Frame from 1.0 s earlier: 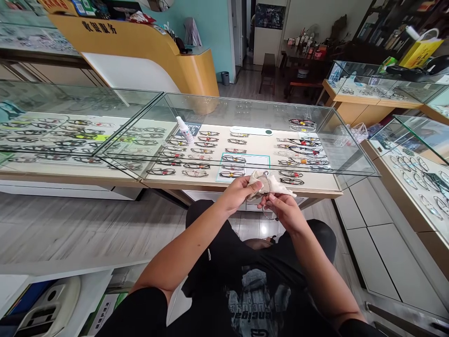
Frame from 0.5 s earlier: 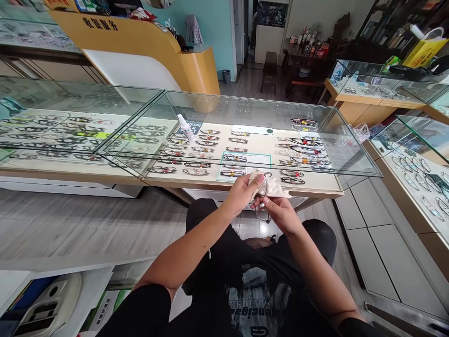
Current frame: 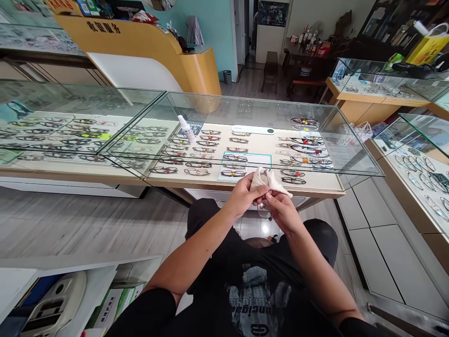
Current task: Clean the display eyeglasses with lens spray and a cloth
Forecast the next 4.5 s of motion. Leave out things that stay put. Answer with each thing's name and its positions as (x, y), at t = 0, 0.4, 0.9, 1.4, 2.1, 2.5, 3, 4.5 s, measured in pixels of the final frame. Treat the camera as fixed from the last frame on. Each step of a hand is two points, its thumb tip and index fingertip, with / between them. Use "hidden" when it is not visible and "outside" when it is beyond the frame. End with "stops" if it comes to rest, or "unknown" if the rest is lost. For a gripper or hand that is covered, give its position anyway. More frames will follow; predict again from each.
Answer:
thin-rimmed eyeglasses: (265, 198) (269, 195) (264, 201) (264, 200) (271, 196) (270, 188) (270, 188) (272, 184)
cream cleaning cloth: (267, 183) (270, 183) (267, 187) (267, 186) (256, 194) (262, 199) (266, 196) (268, 195)
left hand: (272, 188)/(265, 184) (266, 182)/(267, 187) (265, 178)/(262, 189) (268, 180)/(265, 184) (254, 184)/(258, 194) (265, 188)/(263, 205) (275, 197)/(275, 196) (276, 195)/(278, 188)
right hand: (266, 193)/(262, 199) (271, 195)/(268, 198) (264, 198)/(261, 204) (264, 198)/(259, 201) (281, 188)/(280, 192) (272, 187)/(271, 190) (273, 187)/(272, 190) (276, 183)/(266, 186)

